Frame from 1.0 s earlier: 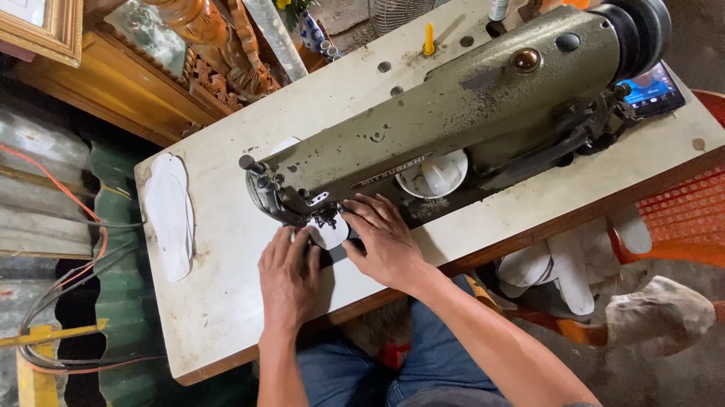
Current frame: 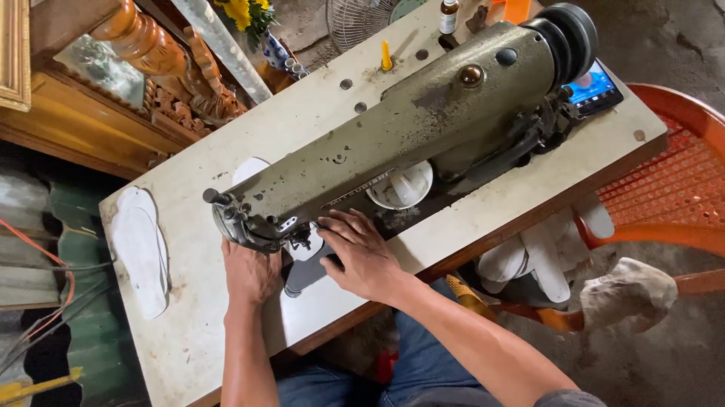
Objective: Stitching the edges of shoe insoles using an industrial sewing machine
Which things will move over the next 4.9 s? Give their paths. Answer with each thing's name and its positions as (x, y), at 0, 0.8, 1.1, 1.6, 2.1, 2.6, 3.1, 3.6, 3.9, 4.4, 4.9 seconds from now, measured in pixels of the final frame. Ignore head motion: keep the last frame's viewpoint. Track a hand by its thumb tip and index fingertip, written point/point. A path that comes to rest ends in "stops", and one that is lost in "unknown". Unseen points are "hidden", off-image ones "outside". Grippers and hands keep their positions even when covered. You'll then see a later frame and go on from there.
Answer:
white shoe insole: (283, 215) (246, 237) (252, 262) (276, 284) (318, 287) (323, 285) (324, 282) (322, 280) (321, 279) (319, 277) (316, 274)
left hand: (280, 244)/(263, 217) (270, 253)/(253, 230) (272, 278)/(256, 260) (294, 319)/(277, 298) (357, 340)/(334, 312) (365, 335)/(341, 306) (364, 331)/(341, 303) (358, 326)/(338, 301) (355, 327)/(335, 301) (346, 326)/(331, 302) (334, 325)/(320, 302)

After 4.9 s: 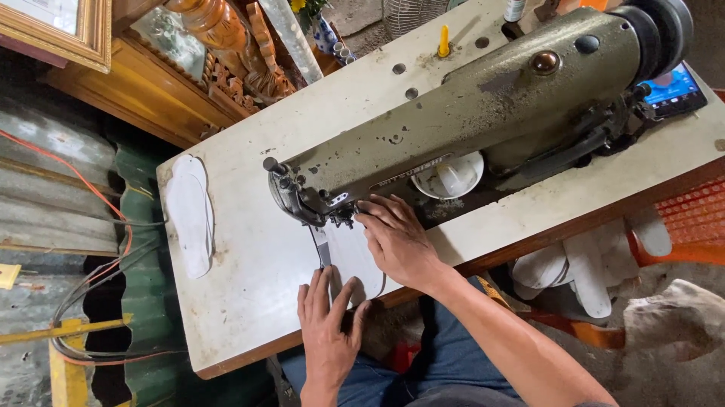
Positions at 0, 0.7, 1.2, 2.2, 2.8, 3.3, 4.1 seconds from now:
white shoe insole: (353, 253) (346, 247) (342, 242) (338, 238) (337, 236) stops
left hand: (366, 304)/(355, 281) (355, 298)/(343, 275) (348, 295)/(336, 270) (345, 284)/(331, 260) (347, 276)/(331, 251) (347, 271)/(329, 245) (344, 259)/(323, 228)

